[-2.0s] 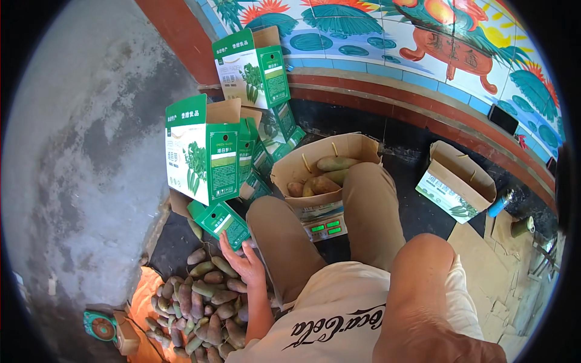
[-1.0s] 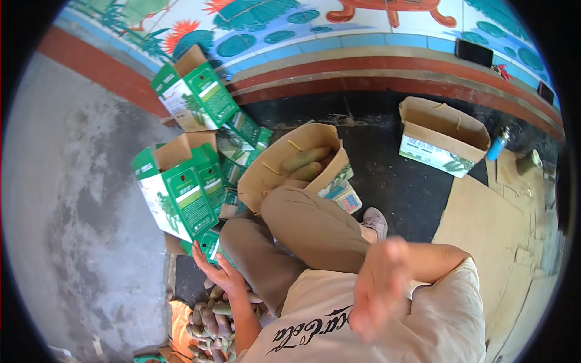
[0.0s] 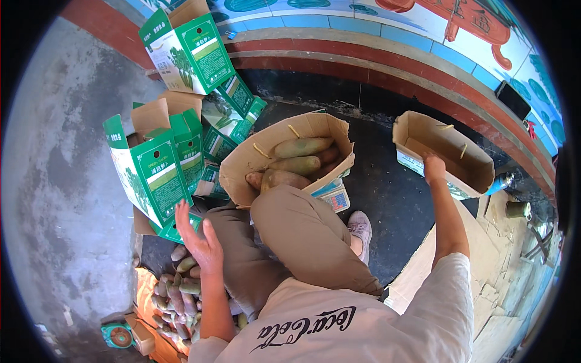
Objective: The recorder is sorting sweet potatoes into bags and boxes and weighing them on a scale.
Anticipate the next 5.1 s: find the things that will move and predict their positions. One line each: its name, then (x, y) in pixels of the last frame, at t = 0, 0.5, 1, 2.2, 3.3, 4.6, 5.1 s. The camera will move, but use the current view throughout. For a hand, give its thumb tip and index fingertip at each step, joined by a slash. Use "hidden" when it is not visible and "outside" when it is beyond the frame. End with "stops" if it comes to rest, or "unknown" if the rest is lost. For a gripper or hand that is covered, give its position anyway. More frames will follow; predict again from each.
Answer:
cardboard box filled with sweet potatoes: (287, 159) (287, 159) (284, 161) (406, 201) (430, 278) stops
open cardboard box with yellow handles: (442, 156) (407, 135) (407, 134) (407, 134) (407, 134) (372, 123) (287, 153)
left hand: (207, 220)/(187, 205) (253, 212)/(250, 193) (263, 203)/(264, 202) (356, 219)/(354, 216) (244, 175)/(240, 167) (207, 206)/(199, 200) (203, 208)/(195, 203)
right hand: (430, 162)/(427, 159) (398, 139)/(398, 136) (308, 123)/(303, 112) (445, 202)/(449, 203) (463, 186)/(466, 176) (396, 137)/(398, 134) (314, 156)/(316, 152)

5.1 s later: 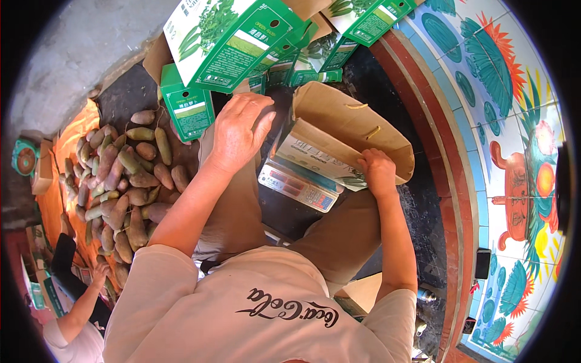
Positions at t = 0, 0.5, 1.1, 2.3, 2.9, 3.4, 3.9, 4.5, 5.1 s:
open cardboard box with yellow handles: (345, 138) (333, 135) (337, 139) (336, 139) (337, 141) (339, 138) (340, 141) (332, 143) (337, 145)
plump purple sweet potato: (158, 212) (158, 212) (158, 212) (158, 212) (167, 214) (169, 215) (175, 202) (156, 137) (334, 112)
right hand: (363, 163)/(369, 162) (348, 163)/(352, 162) (360, 163)/(360, 162) (352, 171)/(352, 160) (353, 168)/(350, 156) (348, 171)/(346, 159) (339, 172)/(339, 162) (336, 163)/(337, 164) (331, 164)/(330, 164)

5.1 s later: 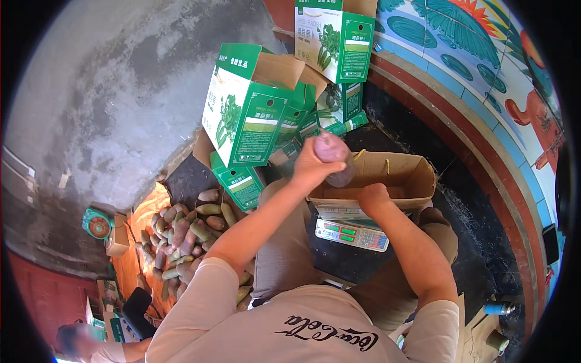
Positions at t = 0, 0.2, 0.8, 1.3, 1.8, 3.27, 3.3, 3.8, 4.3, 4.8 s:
plump purple sweet potato: (334, 157) (352, 170) hidden hidden hidden hidden hidden (383, 193) (383, 193) hidden
tapered brown sweet potato: (209, 284) (209, 284) (209, 284) (209, 284) (209, 284) (213, 281) (211, 283) (220, 282) (238, 265) (237, 184)
left hand: (342, 167)/(322, 140) (362, 181)/(345, 155) (365, 193)/(361, 177) (344, 171)/(340, 152) (253, 262)/(250, 258) (224, 291)/(207, 290) (224, 292)/(207, 291) (232, 287)/(221, 293) (232, 268)/(238, 271) (214, 212)/(237, 193)
right hand: (367, 203)/(368, 203) (366, 203)/(367, 204) (369, 207)/(369, 206) (373, 200)/(373, 202) (377, 203)/(378, 202) (379, 206)/(377, 199) (378, 206)/(376, 200) (370, 208)/(369, 204) (371, 207)/(369, 206) (362, 206)/(363, 206)

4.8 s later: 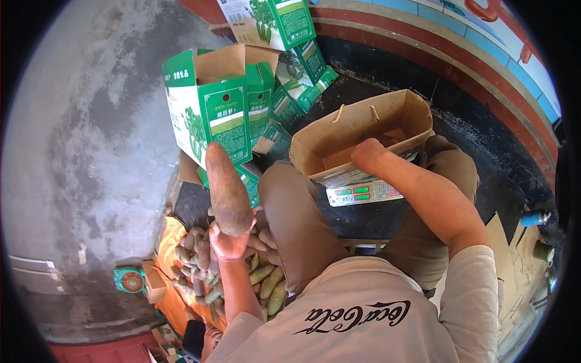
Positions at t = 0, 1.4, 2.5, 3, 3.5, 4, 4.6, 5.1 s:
tapered brown sweet potato: (228, 191) (336, 150) hidden (340, 155) stops
left hand: (217, 226)/(233, 198) (345, 163)/(333, 141) (338, 139)/(336, 129) (259, 238)/(256, 236) (301, 303)/(289, 293) (292, 301)/(278, 291) (290, 294)/(284, 287) (288, 291)/(284, 286)

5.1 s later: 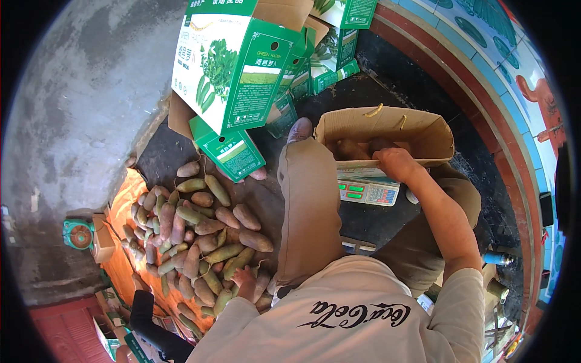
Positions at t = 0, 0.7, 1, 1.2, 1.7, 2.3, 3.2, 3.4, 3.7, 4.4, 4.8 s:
thick green sweet potato: (247, 276) (244, 252) (239, 188) (293, 130) (397, 135) (414, 157) stops
left hand: (251, 275)/(247, 269) (248, 253)/(236, 241) (233, 201)/(212, 185) (249, 148)/(217, 128) (376, 127)/(357, 112) (373, 122)/(363, 116) (256, 268)/(250, 264) (262, 271)/(256, 268) (266, 261)/(256, 255) (257, 298)/(251, 294) (236, 292)/(233, 288)
right hand: (383, 165)/(379, 160) (379, 164)/(374, 162) (375, 164)/(372, 163) (371, 164)/(368, 163) (367, 168)/(365, 167) (366, 168)/(364, 166) (380, 160)/(376, 157) (382, 162)/(377, 155) (380, 161)/(379, 157) (382, 161)/(378, 153) (382, 159)/(378, 150)

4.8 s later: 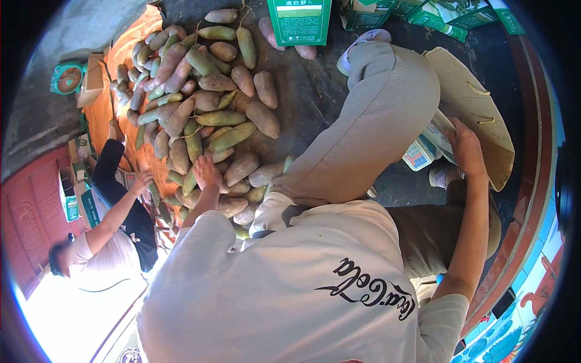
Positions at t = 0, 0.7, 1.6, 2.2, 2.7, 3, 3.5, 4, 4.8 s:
long green sweet potato with root: (192, 179) (210, 155) (399, 9) (459, 106) (451, 113) stops
left hand: (214, 167)/(212, 161) (221, 159)/(215, 146) outside (465, 81)/(453, 61) (309, 37)/(311, 25) (261, 117)/(256, 111) (259, 174)/(257, 161) (272, 185)/(277, 167) (275, 181)/(279, 172)
right hand: (452, 131)/(453, 120) (445, 128)/(446, 119) (434, 124)/(431, 121) (434, 127)/(429, 122) (437, 130)/(433, 126) (438, 132)/(441, 127) (443, 132)/(446, 125) stops

